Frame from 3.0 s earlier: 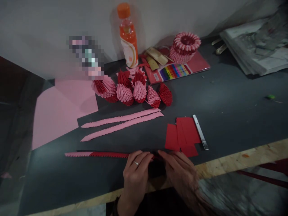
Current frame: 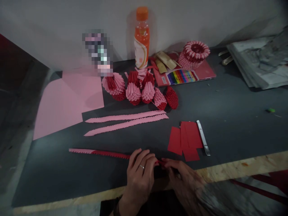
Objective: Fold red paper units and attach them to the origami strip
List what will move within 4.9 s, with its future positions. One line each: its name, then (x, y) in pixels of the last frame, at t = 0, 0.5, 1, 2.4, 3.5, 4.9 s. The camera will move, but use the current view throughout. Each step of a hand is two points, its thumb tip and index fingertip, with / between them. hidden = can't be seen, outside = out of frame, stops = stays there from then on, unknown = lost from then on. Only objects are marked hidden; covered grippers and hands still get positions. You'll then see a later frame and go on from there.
small folded red paper unit: hidden (163, 165) (167, 163) hidden (160, 159) (159, 160)

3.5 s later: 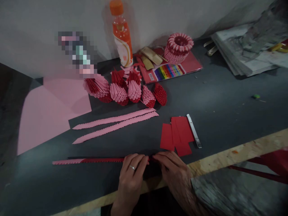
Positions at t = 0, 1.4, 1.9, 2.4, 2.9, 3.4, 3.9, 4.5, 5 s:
right hand: (161, 157)/(150, 158) (163, 165)/(150, 160) (160, 163)/(151, 162) unknown

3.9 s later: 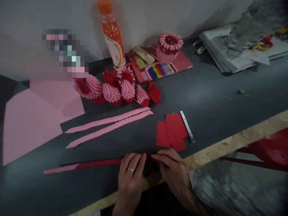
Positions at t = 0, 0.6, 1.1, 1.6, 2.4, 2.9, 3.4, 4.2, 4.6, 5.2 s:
red and pink origami strip: (98, 163) (98, 162) (99, 161) (105, 164) (103, 165) (117, 152) (119, 144) (121, 141) stops
small folded red paper unit: (152, 158) (149, 156) (149, 161) (150, 165) hidden hidden hidden hidden hidden hidden
left hand: (138, 163)/(147, 155) (139, 163)/(146, 154) (139, 160)/(146, 154) (143, 163)/(147, 159) (138, 165)/(144, 161) unknown
right hand: (161, 155)/(151, 157) (158, 153)/(148, 156) (155, 155)/(149, 159) (151, 162)/(151, 161) unknown

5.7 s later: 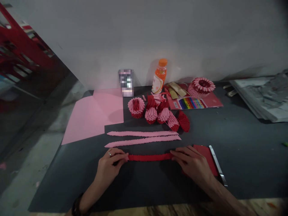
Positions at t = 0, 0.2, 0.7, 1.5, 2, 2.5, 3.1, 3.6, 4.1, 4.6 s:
pink origami strip: (143, 140) (143, 140) (143, 140) (143, 140) (143, 140) (143, 140) (143, 140) (146, 145) stops
pink origami strip: (143, 134) (143, 134) (143, 134) (143, 134) (143, 134) (143, 134) (143, 134) (143, 134) (143, 134) (147, 140)
left hand: (125, 155)/(128, 155) (119, 156)/(123, 152) (118, 155)/(122, 156) (129, 156)/(129, 155) (141, 159)/(143, 157) (123, 159)/(128, 151) (112, 151)/(116, 147) (118, 146)/(121, 145) (119, 146)/(122, 147) (117, 136)/(122, 136)
right hand: (174, 154)/(169, 152) (173, 156)/(169, 151) (170, 154)/(168, 152) (170, 156)/(168, 154) (164, 157)/(161, 155) (171, 159)/(168, 150) (177, 150)/(172, 145) (179, 145)/(174, 145) (178, 146)/(173, 146) (177, 139)/(171, 140)

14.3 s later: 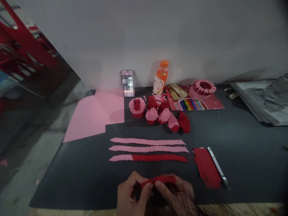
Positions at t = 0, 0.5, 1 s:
left hand: (149, 179)/(149, 189) (152, 196)/(155, 194) (147, 175)/(147, 184)

